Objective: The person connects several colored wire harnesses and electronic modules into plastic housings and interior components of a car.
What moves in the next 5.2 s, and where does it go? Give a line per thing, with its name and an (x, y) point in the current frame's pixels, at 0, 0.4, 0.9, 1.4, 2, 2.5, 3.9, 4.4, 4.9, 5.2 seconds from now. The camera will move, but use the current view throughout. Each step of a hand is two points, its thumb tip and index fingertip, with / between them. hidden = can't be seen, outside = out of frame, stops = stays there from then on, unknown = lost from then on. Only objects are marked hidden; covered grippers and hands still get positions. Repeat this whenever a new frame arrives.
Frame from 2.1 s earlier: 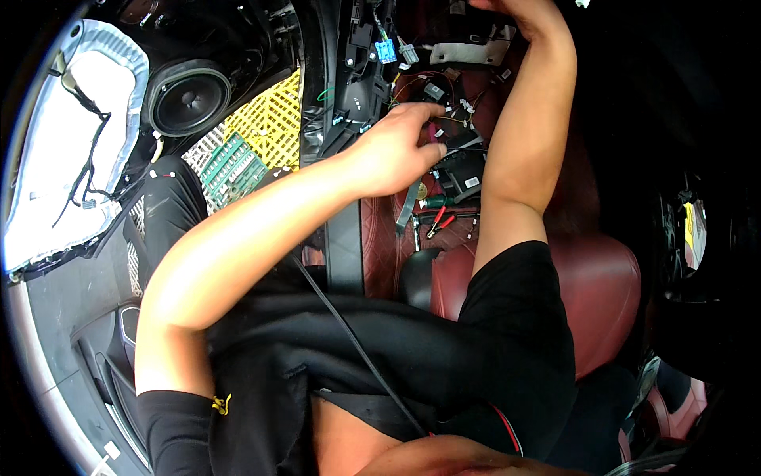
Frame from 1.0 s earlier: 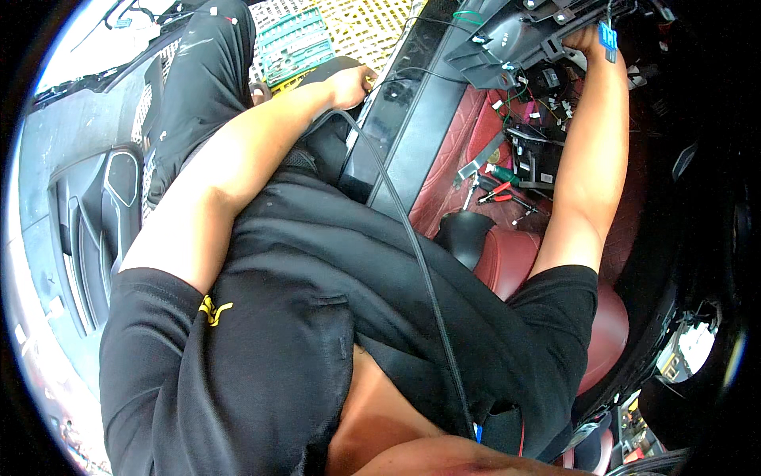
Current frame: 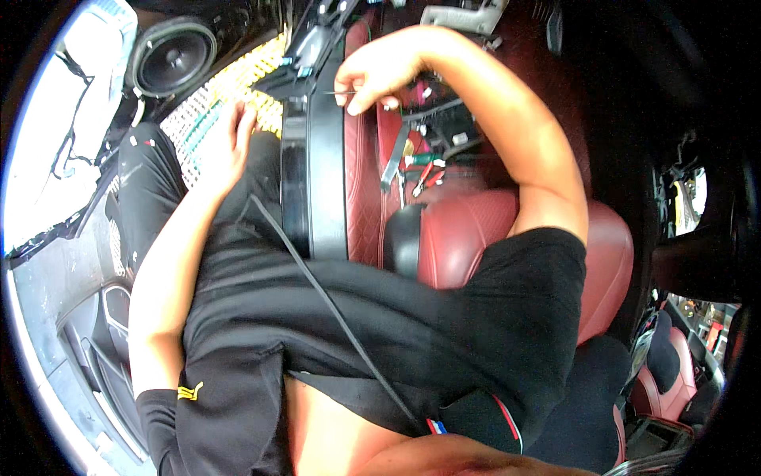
thin black cable with white connectors: (337, 93) (302, 54) (376, 10) outside outside outside outside outside outside outside
left hand: (252, 114)/(250, 114) (234, 135)/(228, 136) (234, 96)/(233, 77) outside outside outside outside outside outside outside
right hand: (357, 116)/(350, 104) (367, 80)/(335, 47) outside outside outside (594, 1)/(627, 23) outside unknown

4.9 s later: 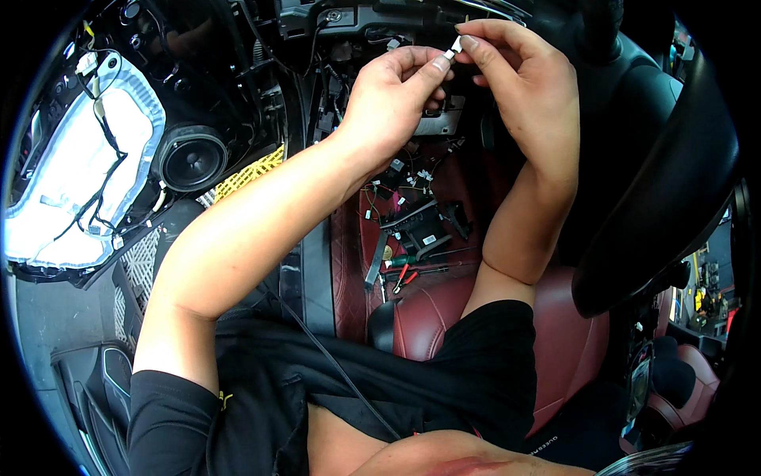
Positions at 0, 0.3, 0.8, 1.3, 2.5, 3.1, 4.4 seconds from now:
thin black cable with white connectors: (448, 57) (451, 56) (442, 53) (438, 56) hidden (425, 93) (425, 93)
short wire with yellow tag and white plug: (459, 39) (459, 41) (468, 47) (455, 54) hidden (459, 51) (419, 45)
left hand: (445, 61)/(451, 63) (450, 61)/(454, 59) (437, 60)/(440, 56) (430, 63)/(423, 50) (452, 38)/(450, 35) (389, 123)/(394, 88) (243, 220)/(233, 193)
right hand: (471, 42)/(461, 27) (470, 43)/(461, 28) (471, 55)/(466, 37) (469, 50)/(462, 41) (478, 40)/(473, 35) (478, 63)/(464, 41) (436, 51)/(439, 14)

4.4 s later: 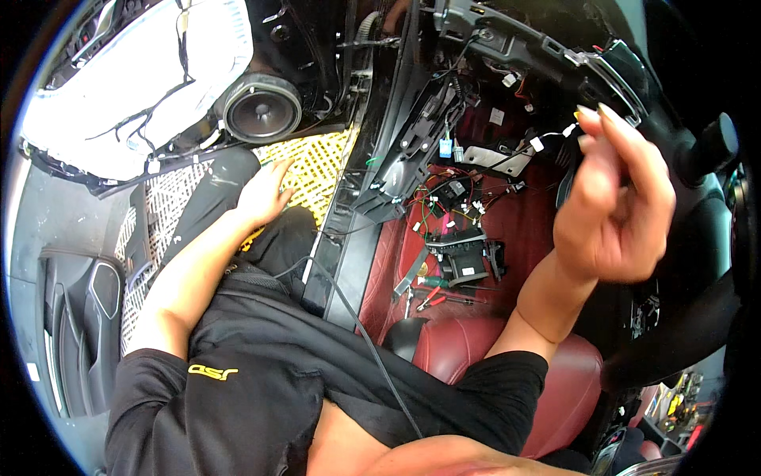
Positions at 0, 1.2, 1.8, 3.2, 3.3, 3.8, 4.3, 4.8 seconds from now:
black air vent with silver trim: (461, 257) (461, 257) (461, 257) (461, 257) (461, 257) (461, 257) (461, 257) (477, 253)
left hand: (291, 190)/(290, 160) (405, 19)/outside (429, 42)/outside (446, 13)/outside outside outside outside outside
right hand: (596, 136)/(611, 107) (594, 96)/(592, 77) (529, 110)/(526, 93) (486, 401)/(512, 405) (483, 407)/(504, 412) (469, 415)/(476, 409) (473, 411)/(483, 407) (456, 243)/(482, 273)

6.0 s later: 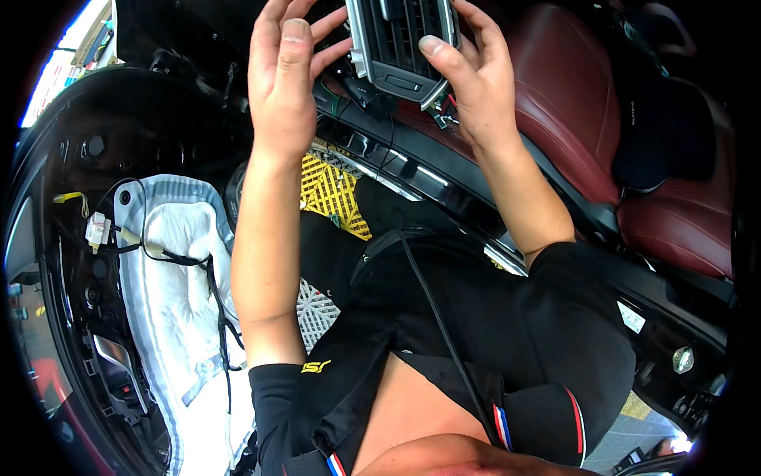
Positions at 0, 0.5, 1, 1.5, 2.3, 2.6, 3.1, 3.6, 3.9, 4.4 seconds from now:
black air vent with silver trim: (402, 38) outside outside outside outside outside outside stops
left hand: (293, 9)/outside (439, 79)/outside (427, 73)/outside outside outside outside outside stops
right hand: (424, 39)/outside (446, 22)/outside (422, 17)/outside outside outside outside unknown

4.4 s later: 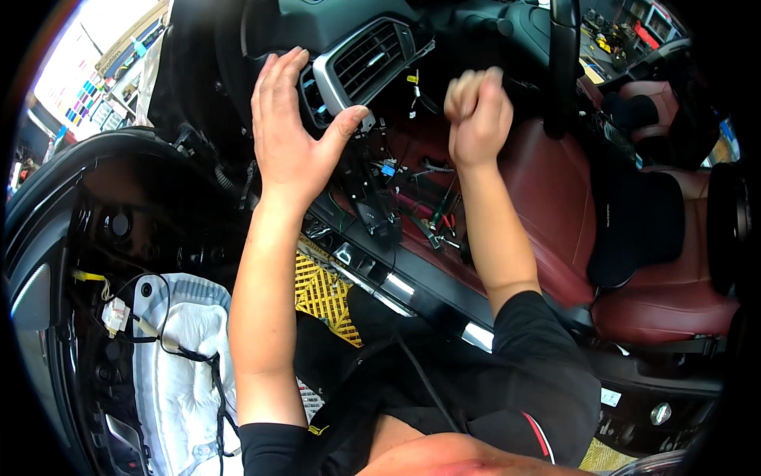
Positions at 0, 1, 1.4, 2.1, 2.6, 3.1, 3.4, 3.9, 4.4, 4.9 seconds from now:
thin black cable with white connectors: (414, 113) (414, 113) (414, 113) (445, 178) (460, 215) (395, 243) (439, 262) (448, 270) (428, 280) (382, 312)
multicolored wire harness with white plugs: hidden (412, 177) (412, 177) (412, 177) (412, 177) (412, 177) (412, 177) (412, 177) (412, 177) (393, 161)
left hand: (360, 109)/(303, 53) (356, 115)/(314, 50) (357, 119)/(319, 51) unknown
right hand: (493, 74)/(469, 109) (439, 76)/(439, 39) (440, 116)/(431, 106) (404, 107)/(396, 114) (434, 128)/(425, 129) (434, 147)/(429, 144) (439, 137)/(435, 136) (438, 127)/(433, 123) (421, 159)/(412, 152) (395, 145)/(394, 141)

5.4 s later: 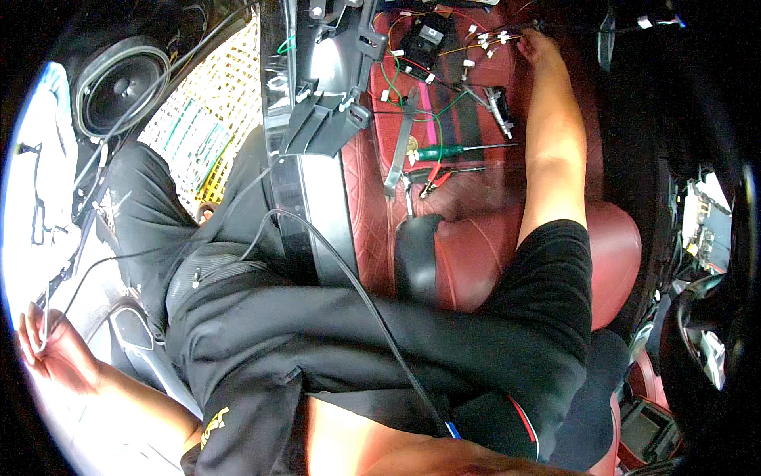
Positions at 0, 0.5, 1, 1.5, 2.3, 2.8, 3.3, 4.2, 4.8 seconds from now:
thin black cable with white connectors: (137, 253) (179, 277) (183, 267) (183, 259) (73, 223) (70, 214) (69, 194) (175, 210) (173, 217)
multicolored wire harness with white plugs: (493, 40) (521, 13) (557, 31) (573, 46) outside hidden hidden (121, 233) (197, 236)
right hand: (509, 23)/(511, 29) outside (631, 21)/(630, 21) (644, 62)/(640, 60) outside/(634, 456) unknown

